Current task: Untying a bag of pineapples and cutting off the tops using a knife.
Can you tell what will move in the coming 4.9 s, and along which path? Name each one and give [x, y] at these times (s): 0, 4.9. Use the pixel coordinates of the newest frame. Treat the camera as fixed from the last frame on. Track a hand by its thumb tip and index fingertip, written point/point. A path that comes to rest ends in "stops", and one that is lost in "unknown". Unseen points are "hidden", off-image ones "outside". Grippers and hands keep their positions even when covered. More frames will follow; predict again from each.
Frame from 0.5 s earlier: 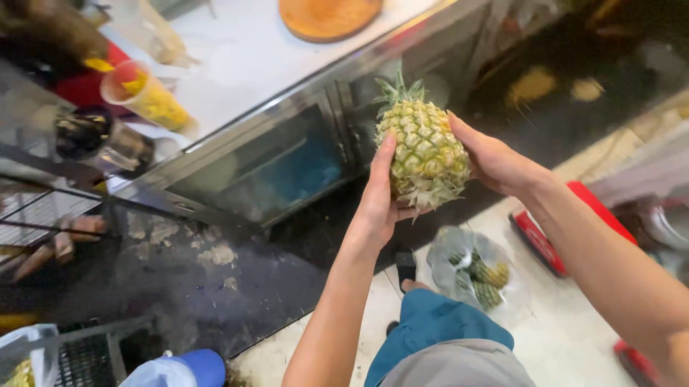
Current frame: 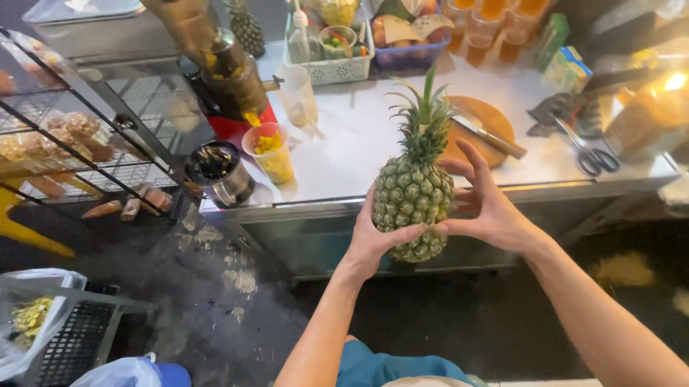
green pineapple with tall crown: [413, 204] outside
small bag of peeled pineapples: [338, 11] outside
right hand: [440, 226]/[454, 142] outside

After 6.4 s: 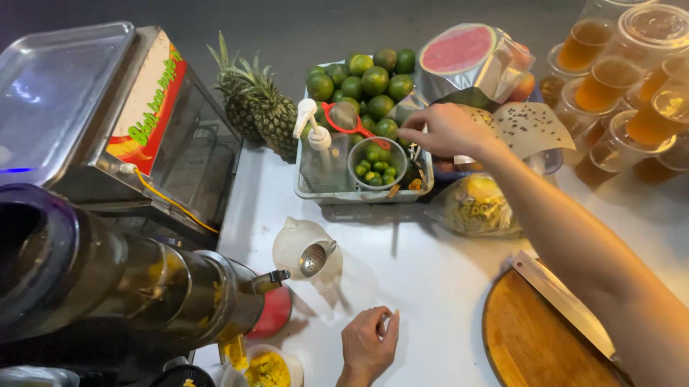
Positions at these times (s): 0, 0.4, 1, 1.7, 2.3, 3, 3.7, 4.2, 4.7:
small red strainer: [347, 118] [350, 133] [327, 244] [366, 299] stops
left hand: [397, 316]/[390, 316] [396, 336]/[386, 336] [400, 349]/[394, 348] [440, 342]/[437, 345] outside outside outside outside outside
right hand: [403, 136]/[409, 131] [374, 148]/[379, 141] [370, 235]/[369, 224] [535, 272]/[521, 263] outside outside outside outside outside

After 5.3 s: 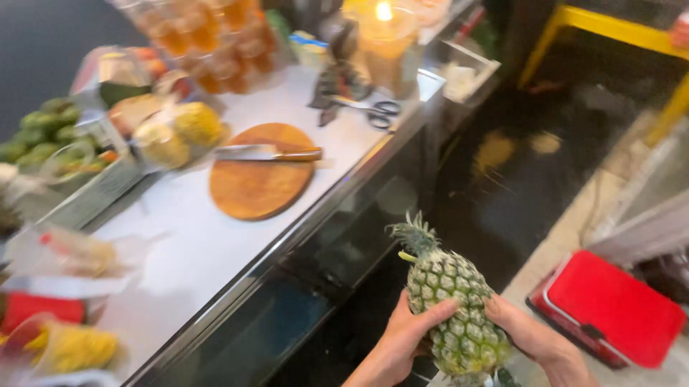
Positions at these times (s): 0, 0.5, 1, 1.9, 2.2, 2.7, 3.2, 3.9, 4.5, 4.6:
green-yellow pineapple with small crown: [454, 310] [226, 258] [211, 204] [190, 272] [190, 272] [185, 272] [201, 250] [202, 242] stops
knife with wooden handle: [267, 154] [267, 154] [262, 153] [292, 133] [290, 117] [248, 185] [248, 233] [247, 236] [283, 244] [259, 236]
round wooden cutting board: [263, 171] [263, 171] [263, 171] [252, 170] [255, 154] [228, 124] stops
left hand: [450, 301]/[441, 282] [196, 261]/[228, 245] [185, 209]/[213, 214] [238, 218]/[246, 224] [246, 200]/[258, 207] [208, 278]/[151, 232] [223, 254]/[167, 233] [222, 250]/[176, 227] [222, 246]/[177, 220] [221, 245]/[176, 220]
right hand: [485, 301]/[460, 289] [308, 193]/[309, 165] [289, 164]/[286, 145] [292, 149]/[292, 131] [293, 141]/[297, 133] [250, 205]/[238, 180] [239, 240]/[232, 222] [235, 237]/[235, 223] [253, 242]/[251, 225] [238, 234]/[239, 220]

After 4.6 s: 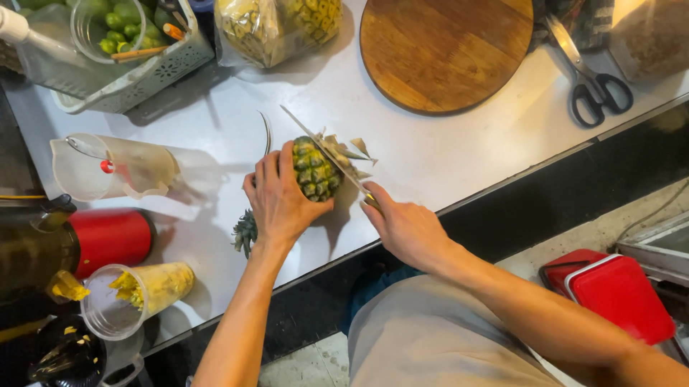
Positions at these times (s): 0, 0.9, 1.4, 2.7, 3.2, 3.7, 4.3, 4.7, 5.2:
large clear bag of whole pineapples: hidden hidden hidden hidden hidden hidden [465, 341] [465, 341] [482, 360]
green-yellow pineapple with small crown: [305, 172] [329, 243] [273, 217] outside outside outside hidden hidden hidden
knife with wooden handle: [338, 164] [354, 129] [408, 152] [408, 152] [408, 152] [408, 152] [408, 152] hidden hidden
left hand: [330, 196]/[290, 139] [357, 273]/[287, 242] [147, 371]/outside unknown
right hand: [369, 208]/[370, 182] [401, 186]/[388, 149] [309, 154]/[240, 158] outside outside outside [523, 268]/[506, 222] outside/[489, 386] [483, 376]/[492, 370]

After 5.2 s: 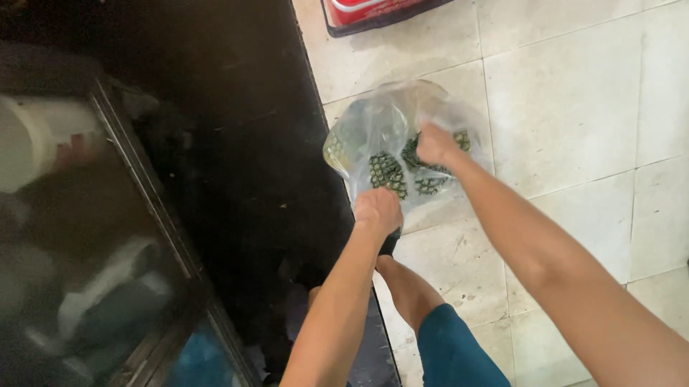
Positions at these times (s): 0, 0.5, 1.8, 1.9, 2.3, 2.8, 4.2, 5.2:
large clear bag of whole pineapples: [401, 145] [403, 130] [429, 118] [429, 118] [429, 118] [429, 118] hidden hidden
ripe yellow pineapple: [422, 102] [426, 109] [397, 170] [386, 162] [356, 182] [359, 212] outside outside
dark green pineapple: hidden hidden hidden hidden [434, 170] [433, 179] hidden outside
left hand: [394, 200]/[389, 196] [377, 167]/[359, 111] [409, 191]/[392, 153] [394, 182]/[378, 154] [356, 197]/[344, 181] [362, 227]/[349, 202] outside outside
right hand: [424, 142]/[421, 122] [403, 123]/[399, 109] [418, 152]/[414, 134] [428, 125]/[401, 127] [423, 185]/[405, 157] [430, 203]/[407, 169] unknown

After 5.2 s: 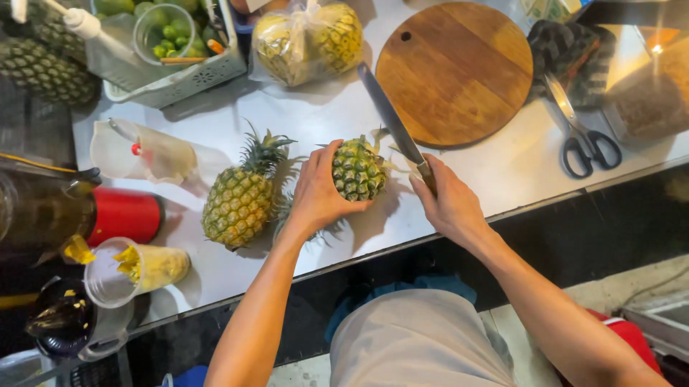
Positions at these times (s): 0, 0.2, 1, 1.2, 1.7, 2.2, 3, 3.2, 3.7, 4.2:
knife with wooden handle: [401, 134] [397, 159] [400, 180] [385, 150] [392, 158] [391, 138] [349, 202] [349, 202] hidden hidden
ripe yellow pineapple: [238, 206] [238, 206] [238, 206] [238, 206] [238, 206] [238, 206] [238, 206] [230, 190] [265, 195] [272, 205]
dark green pineapple: [350, 172] [355, 166] [359, 160] [359, 159] [357, 155] [355, 165] outside outside outside [9, 40]
left hand: [368, 206]/[340, 140] [369, 197]/[345, 134] [373, 193]/[347, 127] [377, 191]/[349, 128] [374, 189]/[347, 124] [366, 197]/[336, 134] [63, 311]/outside [136, 287]/[83, 259] [177, 272]/[128, 231] [185, 271]/[132, 233]
right hand: [416, 183]/[421, 160] [408, 213]/[418, 179] [417, 229]/[417, 198] [407, 208]/[410, 180] [416, 219]/[416, 184] [414, 188]/[411, 160] outside outside outside [12, 80]/outside

